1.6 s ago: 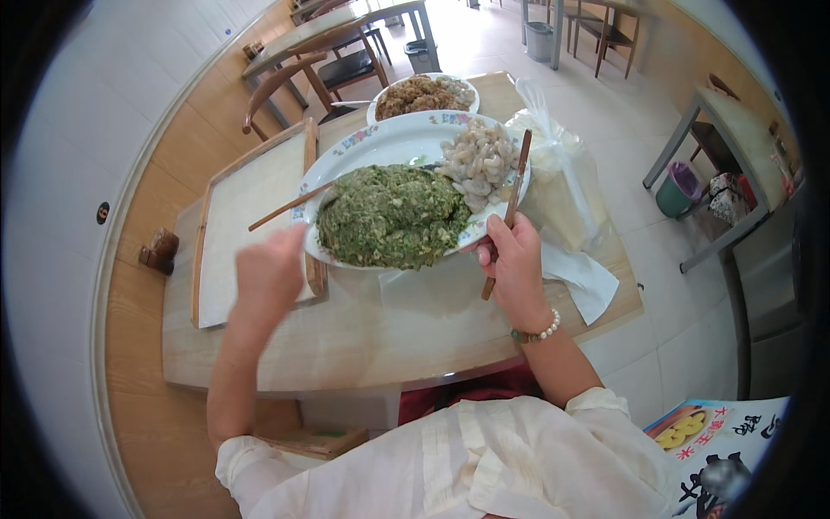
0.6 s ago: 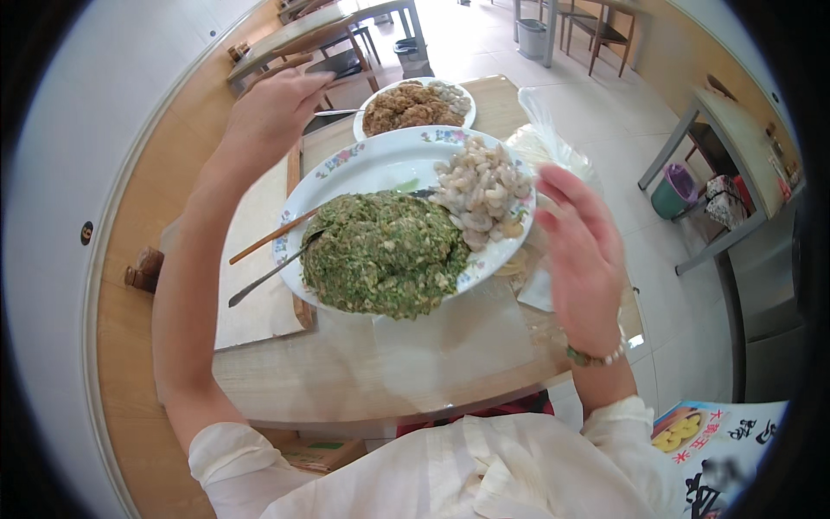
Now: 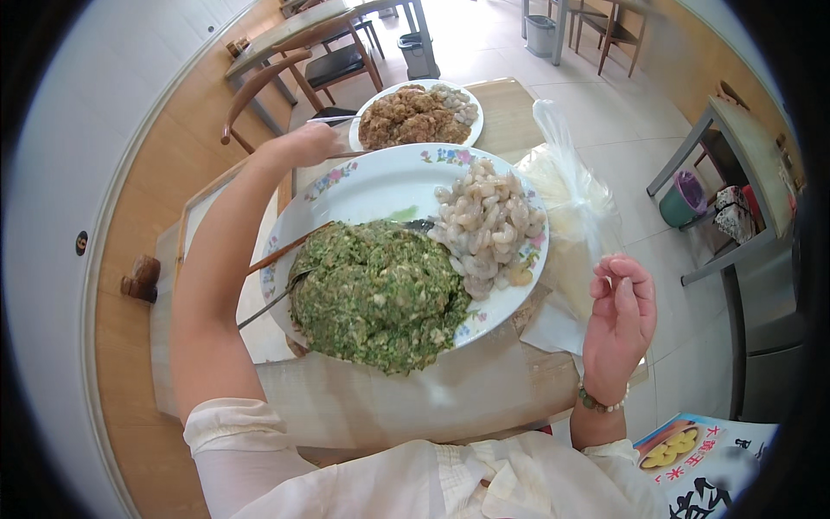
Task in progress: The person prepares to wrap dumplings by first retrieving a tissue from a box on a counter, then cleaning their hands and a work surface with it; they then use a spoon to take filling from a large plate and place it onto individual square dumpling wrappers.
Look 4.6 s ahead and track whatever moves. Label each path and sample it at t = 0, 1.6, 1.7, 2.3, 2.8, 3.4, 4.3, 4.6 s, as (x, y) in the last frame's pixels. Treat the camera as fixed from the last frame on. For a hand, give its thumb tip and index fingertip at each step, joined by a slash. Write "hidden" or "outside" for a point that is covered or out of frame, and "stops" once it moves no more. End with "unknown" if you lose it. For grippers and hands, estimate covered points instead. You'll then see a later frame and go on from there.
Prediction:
clear plastic bag of wrappers: (568, 208) (566, 237) (563, 233) (591, 249) stops
white paper tissue: (555, 330) (555, 330) (555, 330) (555, 330) (535, 331) (537, 336) (565, 340) (565, 340)
crumpled scrap of dough wrapper: (529, 311) (529, 311) (529, 311) (529, 311) (529, 311) (529, 311) (466, 325) (447, 318)
left hand: (335, 147)/(327, 148) (463, 382)/(462, 382) (483, 388)/(483, 389) (554, 332)/(561, 323) (519, 338)/(530, 334) (520, 342)/(537, 328) (431, 382)/(455, 370) (403, 391)/(417, 376)
right hand: (625, 284)/(618, 267) (579, 228)/(585, 189) (571, 225)/(578, 188) (637, 241)/(616, 238) (605, 367)/(626, 329) (557, 346)/(558, 310) (478, 309)/(478, 307) (516, 355)/(518, 335)

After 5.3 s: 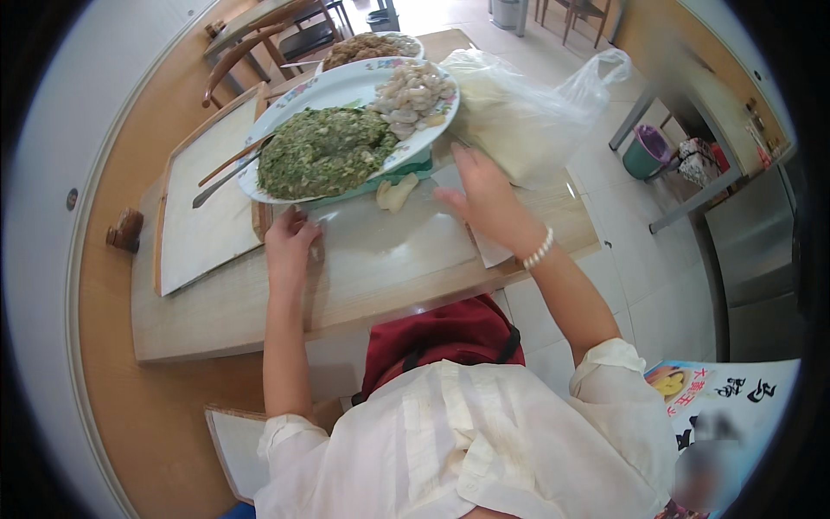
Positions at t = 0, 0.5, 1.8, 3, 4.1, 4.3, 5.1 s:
clear plastic bag of wrappers: (516, 117) (516, 117) (505, 106) (502, 119) (532, 145) (523, 150) (507, 129)
left hand: (313, 222)/(305, 212) (331, 229)/(313, 203) (517, 163)/(541, 155) (518, 153)/(519, 148) (507, 122)/(516, 111) (506, 112)/(517, 98) (505, 113)/(513, 93)
right hand: (443, 192)/(452, 155) (435, 164)/(439, 150) (550, 203)/(559, 199) (573, 211)/(571, 215) (565, 220)/(578, 198) (533, 198)/(547, 171) (524, 163)/(517, 149)

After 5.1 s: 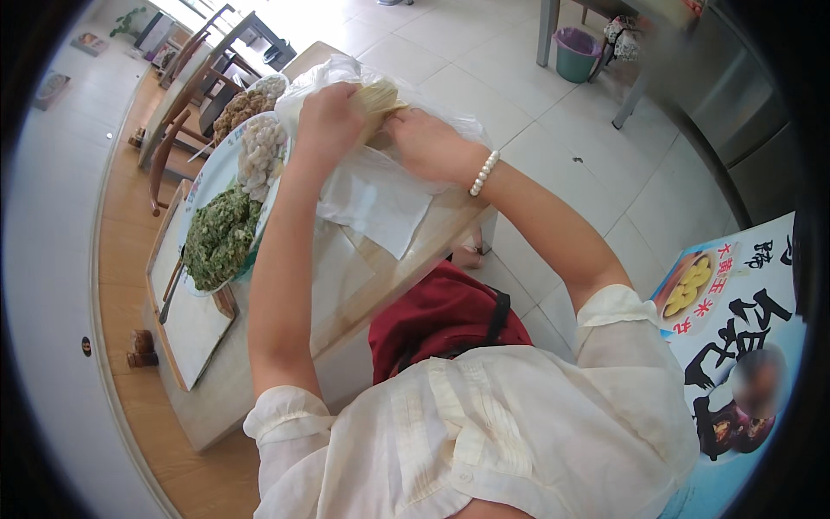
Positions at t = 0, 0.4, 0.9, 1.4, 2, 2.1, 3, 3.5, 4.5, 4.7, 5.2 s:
clear plastic bag of wrappers: (376, 119) (355, 112) (403, 137) (355, 138) stops
crumpled scrap of dough wrapper: hidden hidden (294, 242) (294, 242) (294, 242) (294, 242) (336, 190) (344, 187) (314, 211) (317, 213) (324, 218)
stack of square yellow wrappers: (372, 104) (392, 112) (350, 98) (344, 248) (304, 320) (302, 319) (321, 274) stops
left hand: (352, 114)/(354, 88) (387, 126)/(380, 112) (342, 90)/(338, 73) (318, 261)/(317, 220) (293, 316)/(289, 294) (284, 321)/(283, 299) (292, 277)/(270, 262) (291, 297)/(282, 283) (283, 308)/(283, 293) (287, 304)/(283, 290) (294, 301)/(286, 281)
right hand: (401, 145)/(392, 134) (406, 153)/(390, 138) (417, 161)/(404, 153) (378, 207)/(342, 198) (306, 320)/(295, 266) (311, 297)/(300, 257) (358, 175)/(357, 173) (354, 166)/(357, 165) (327, 195)/(327, 196) (328, 195)/(331, 191) (351, 255)/(332, 242)

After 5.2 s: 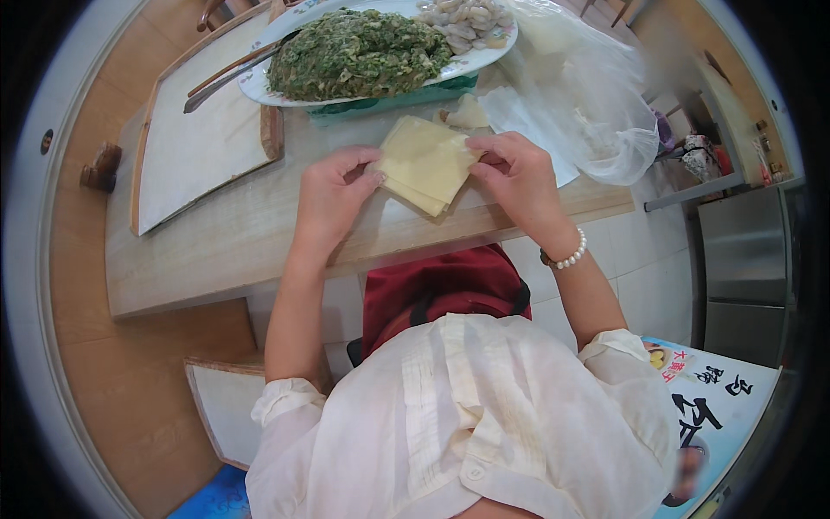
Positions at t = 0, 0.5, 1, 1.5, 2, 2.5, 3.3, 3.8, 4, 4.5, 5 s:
clear plastic bag of wrappers: (576, 84) (576, 84) (576, 84) (576, 84) (576, 84) (576, 84) (601, 75) (594, 94) (598, 100) (586, 88) (610, 79)
white paper tissue: (532, 132) (532, 132) (532, 132) (532, 132) (532, 132) (532, 132) (532, 132) (509, 130) (512, 141) (534, 156) (534, 156)
stack of square yellow wrappers: (423, 163) (420, 165) (426, 170) (419, 165) (421, 165) (447, 174) stops
left hand: (379, 180)/(379, 153) (378, 184)/(382, 157) (395, 177)/(403, 153) (387, 178)/(393, 165) (389, 195)/(394, 179) (387, 190)/(390, 177) (586, 6)/(583, 2) (583, 22)/(583, 22) (585, 26)/(584, 27) (591, 29)/(592, 31) (604, 38)/(607, 33)
right hand: (479, 170)/(471, 145) (476, 180)/(465, 166) (463, 156)/(461, 153) (442, 198)/(445, 175) (460, 192)/(451, 184) (468, 203)/(451, 171) (714, 103)/(701, 95) (509, 177)/(507, 137) (503, 194)/(497, 154) (621, 164)/(618, 142) (720, 95)/(721, 92)

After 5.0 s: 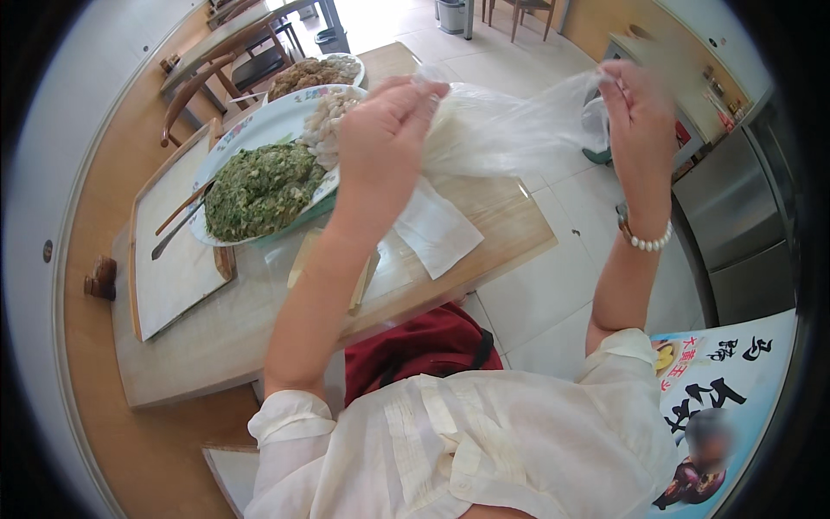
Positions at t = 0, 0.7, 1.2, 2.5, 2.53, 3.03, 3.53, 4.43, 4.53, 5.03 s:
clear plastic bag of wrappers: (477, 130) hidden hidden (408, 137) stops
left hand: (434, 102)/(443, 92) (426, 150)/(438, 131) (448, 170)/(458, 164) (212, 297)/(235, 269) (219, 293)/(241, 265) (308, 287)/(331, 259) (305, 294)/(318, 274) (384, 354)/(388, 333) (348, 358)/(354, 337) (296, 357)/(306, 335)
right hand: (604, 81)/(608, 76) (405, 169)/(398, 161) (464, 168)/(444, 157) (662, 293)/(661, 286) (656, 304)/(655, 299) (607, 372)/(600, 375) (569, 335)/(556, 334) (549, 296)/(525, 293) (553, 293)/(529, 291) (572, 292)/(551, 289)

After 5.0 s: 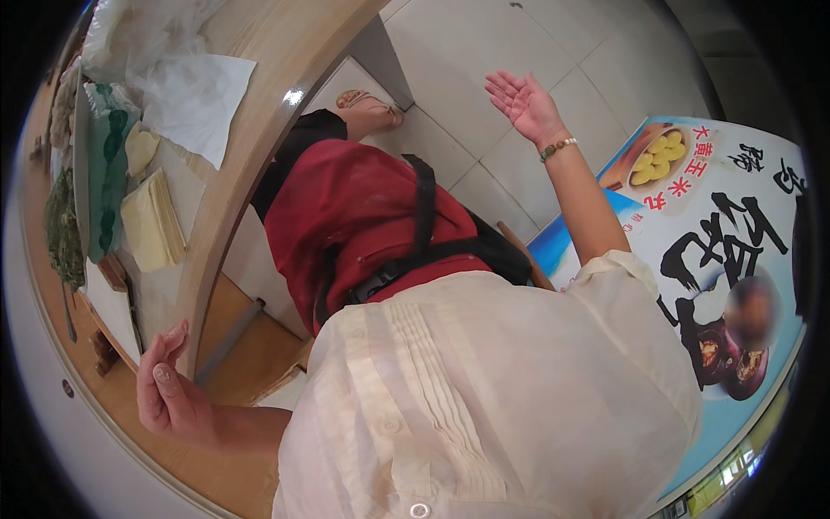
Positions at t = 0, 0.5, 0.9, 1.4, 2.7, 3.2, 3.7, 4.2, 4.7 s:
flat wooden filling stick: hidden hidden (53, 320) (53, 320) (141, 270) (143, 258) (145, 248) (147, 252) (150, 245)
single square yellow wrapper: hidden hidden hidden hidden (134, 250) (149, 218) (150, 223) (150, 181) (159, 114)
left hand: (157, 368)/(155, 335) (151, 379)/(149, 350) (151, 386)/(150, 377) (54, 317)/(49, 311) (145, 310)/(141, 303) (149, 297)/(146, 287) (150, 289)/(147, 279) (153, 288)/(149, 279) (154, 283)/(150, 276)
right hand: (525, 73)/(495, 75) (479, 63)/(467, 67) (382, 52)/(377, 86) unknown

